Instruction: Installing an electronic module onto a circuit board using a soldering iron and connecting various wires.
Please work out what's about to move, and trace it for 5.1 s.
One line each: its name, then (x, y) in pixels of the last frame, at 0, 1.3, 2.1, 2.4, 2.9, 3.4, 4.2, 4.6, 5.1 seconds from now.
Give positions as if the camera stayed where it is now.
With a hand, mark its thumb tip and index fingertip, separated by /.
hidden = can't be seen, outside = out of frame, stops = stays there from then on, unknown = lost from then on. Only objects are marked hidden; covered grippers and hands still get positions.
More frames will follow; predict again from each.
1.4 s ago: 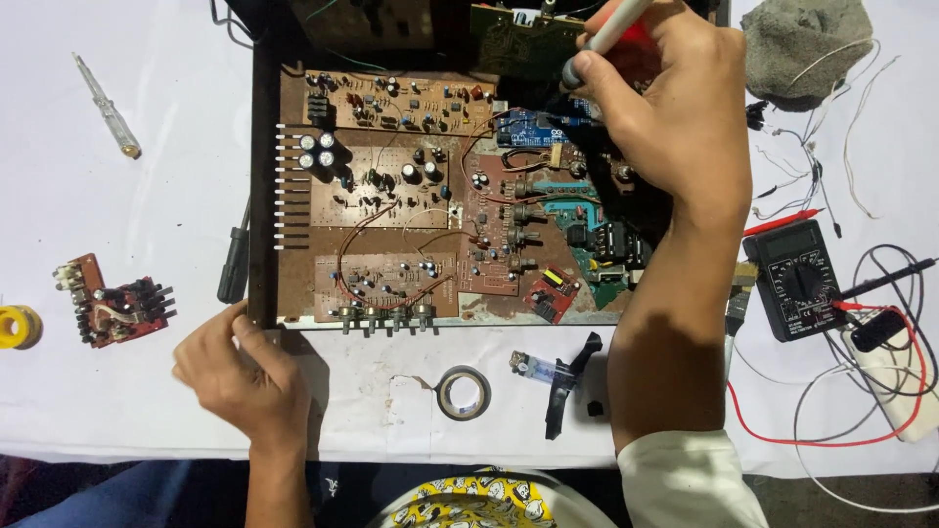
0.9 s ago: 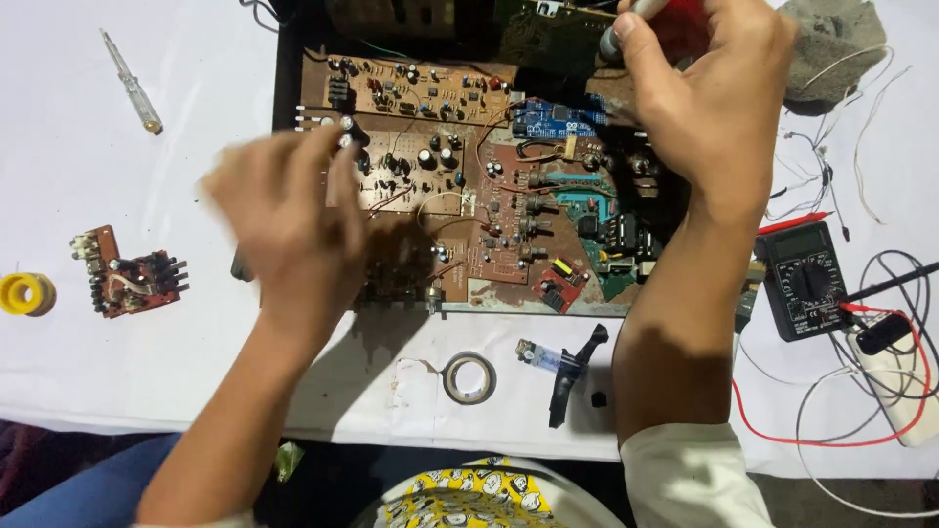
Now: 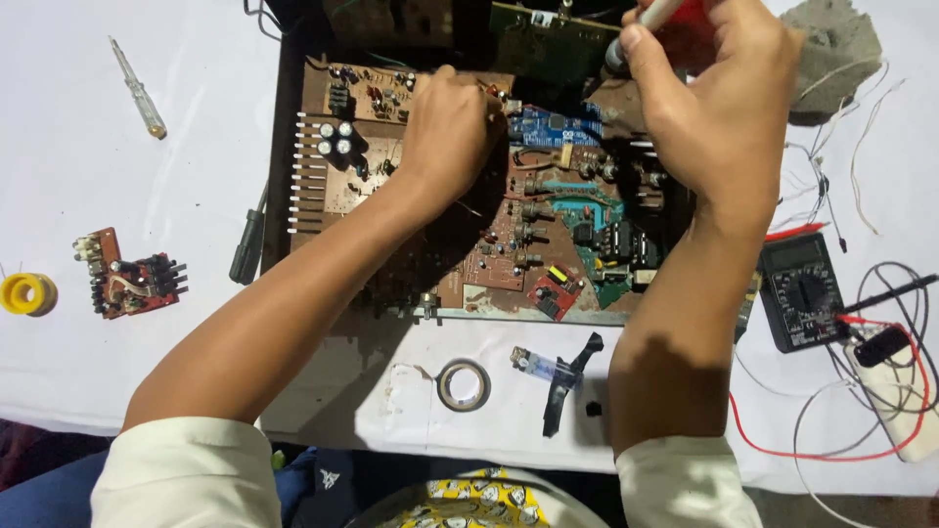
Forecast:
grey-handled soldering iron: (634, 34) (615, 45) (591, 58) (590, 59) (586, 60) (585, 61) stops
thin red wire: (499, 120) (510, 135) (520, 137) stops
left hand: (469, 122)/(474, 132) (490, 139)/(478, 153) (486, 143)/(470, 158) stops
right hand: (635, 26)/(639, 29) (614, 35)/(620, 46) (590, 57)/(595, 68) (587, 57)/(594, 65) (585, 58)/(594, 65) (582, 60)/(590, 68) stops

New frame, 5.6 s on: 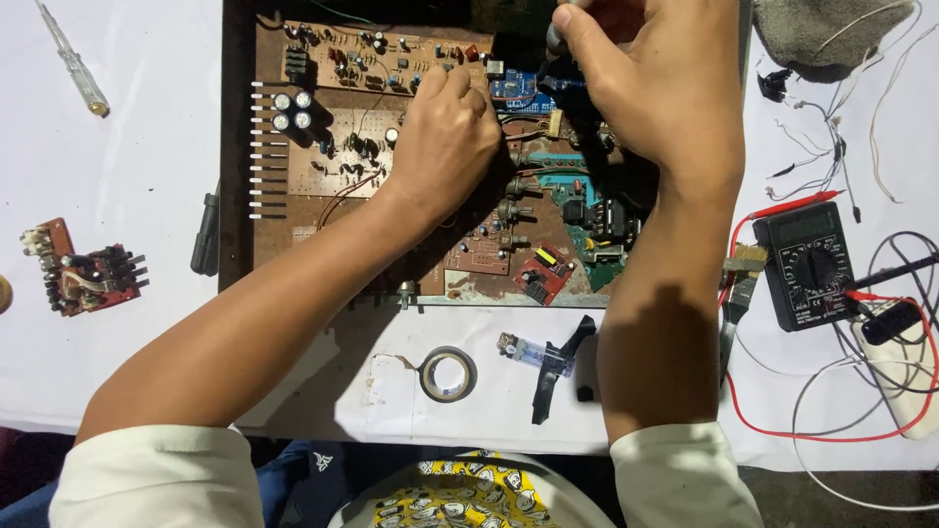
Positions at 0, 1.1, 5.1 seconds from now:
grey-handled soldering iron: (565, 18) hidden (556, 37)

